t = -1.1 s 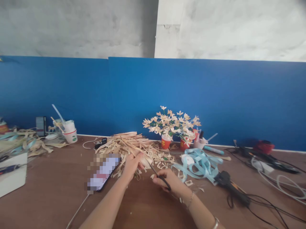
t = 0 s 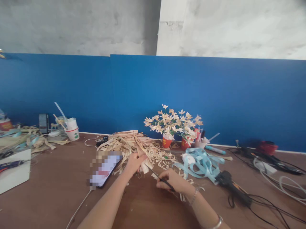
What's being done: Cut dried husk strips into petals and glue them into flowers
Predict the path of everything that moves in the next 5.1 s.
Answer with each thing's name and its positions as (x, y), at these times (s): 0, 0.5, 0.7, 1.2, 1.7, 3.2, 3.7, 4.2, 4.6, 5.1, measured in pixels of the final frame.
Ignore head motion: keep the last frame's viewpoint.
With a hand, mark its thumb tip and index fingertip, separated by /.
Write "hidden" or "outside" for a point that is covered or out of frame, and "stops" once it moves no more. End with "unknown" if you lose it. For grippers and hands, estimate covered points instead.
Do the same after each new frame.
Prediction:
left hand: (147, 155)/(144, 161) (146, 154)/(143, 161) (146, 155)/(143, 161) (146, 154)/(144, 161) (143, 152)/(141, 160) (139, 151)/(139, 163) (139, 151)/(139, 161) (143, 152)/(141, 159) (148, 156)/(145, 163) (150, 157)/(147, 165)
right hand: (157, 186)/(159, 188) (157, 188)/(158, 190) (157, 188)/(159, 191) (156, 189)/(158, 191) (155, 185)/(158, 188) (150, 182)/(154, 185) (152, 183)/(155, 185) (158, 185)/(160, 187) (159, 186)/(160, 188) (163, 187)/(164, 189)

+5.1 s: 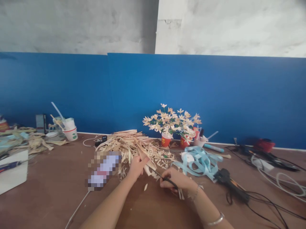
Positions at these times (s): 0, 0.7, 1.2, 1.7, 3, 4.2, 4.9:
black-handled scissors: (164, 179) (164, 166) (164, 166) (164, 165) hidden hidden hidden
wide dried husk strip: (145, 158) (138, 151) (138, 152) hidden hidden hidden hidden
left hand: (149, 157)/(146, 164) (138, 155)/(133, 147) (152, 173)/(152, 174) (149, 170)/(152, 170) (151, 166)/(152, 171) (151, 165)/(152, 168) (153, 167)/(153, 170)
right hand: (162, 186)/(163, 188) (162, 170)/(165, 165) (162, 171)/(166, 164) (164, 170)/(165, 162) (163, 166)/(161, 168) (161, 166)/(156, 160) (158, 168)/(157, 172)

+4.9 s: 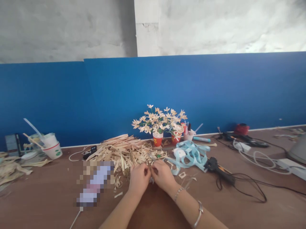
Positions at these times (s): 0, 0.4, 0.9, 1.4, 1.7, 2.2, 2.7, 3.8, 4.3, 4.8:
small stack of husk petals: (150, 167) (145, 166) (150, 166) (147, 165) (149, 166) (146, 171) (145, 171) (150, 170) (150, 168) (150, 166)
left hand: (148, 169)/(149, 172) (144, 168)/(146, 167) (148, 169)/(148, 172) (145, 168)/(148, 165) (148, 168)/(148, 172) (146, 173)/(145, 175) (145, 172)/(145, 176) (149, 171)/(150, 174) (149, 169)/(150, 172) (147, 168)/(149, 171)
right hand: (153, 169)/(152, 173) (156, 165)/(154, 169) (153, 168)/(153, 171) (154, 166)/(153, 170) (153, 168)/(152, 171) (157, 174)/(152, 177) (154, 174)/(152, 177) (153, 170)/(152, 173) (154, 169)/(153, 172) (153, 167)/(151, 167)

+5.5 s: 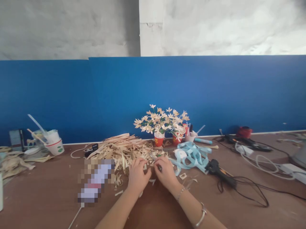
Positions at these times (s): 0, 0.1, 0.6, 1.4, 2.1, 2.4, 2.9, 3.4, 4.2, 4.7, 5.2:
small stack of husk petals: (151, 165) (152, 165) (152, 168) (149, 171) (151, 170) (151, 171) (152, 169) (144, 167) (151, 168) (144, 167) (153, 172)
left hand: (147, 168)/(149, 164) (148, 168)/(150, 166) (149, 170)/(151, 172) (144, 173)/(150, 171) (149, 172)/(152, 172) (150, 171)/(151, 174) (150, 171)/(150, 174) (144, 167)/(146, 167) (147, 169)/(148, 172) (144, 166)/(145, 169) (151, 175)/(154, 175)
right hand: (157, 166)/(155, 168) (156, 167)/(154, 169) (155, 169)/(154, 171) (156, 177)/(154, 178) (155, 170)/(153, 173) (155, 170)/(153, 173) (155, 171)/(155, 173) (158, 168)/(156, 170) (156, 169)/(154, 172) (161, 175)/(152, 175) (159, 175)/(155, 176)

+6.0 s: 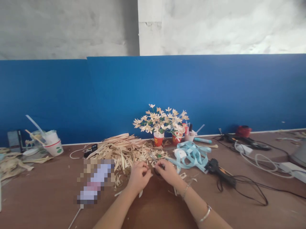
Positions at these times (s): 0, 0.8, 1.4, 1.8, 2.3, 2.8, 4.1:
small cut husk petal: (141, 193) (141, 193) (141, 193) (141, 193) (141, 193) (142, 182) (153, 164)
small stack of husk petals: (150, 169) (151, 168) (151, 167) (143, 166) (139, 162) (140, 162) (145, 165)
left hand: (148, 171)/(149, 177) (147, 169)/(149, 173) (149, 170)/(150, 173) (142, 166)/(143, 169) (139, 159)/(138, 166) (140, 160)/(141, 166) (145, 164)/(146, 168)
right hand: (157, 167)/(156, 170) (159, 168)/(157, 170) (154, 169)/(154, 172) (156, 169)/(154, 173) (144, 190)/(142, 189) (148, 182)/(145, 184) (157, 165)/(154, 165)

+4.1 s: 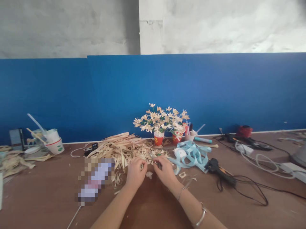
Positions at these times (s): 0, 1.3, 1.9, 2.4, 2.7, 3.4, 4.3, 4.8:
left hand: (145, 163)/(146, 167) (148, 167)/(150, 167) (147, 167)/(149, 172) (148, 168)/(150, 171) (143, 165)/(144, 169) (140, 164)/(144, 161) (135, 162)/(141, 159) (117, 160)/(117, 154)
right hand: (157, 164)/(153, 164) (153, 165)/(152, 166) (155, 165)/(154, 169) (153, 167)/(152, 169) (157, 164)/(156, 166) (156, 165)/(157, 170) (162, 167)/(160, 162) (163, 166)/(160, 162)

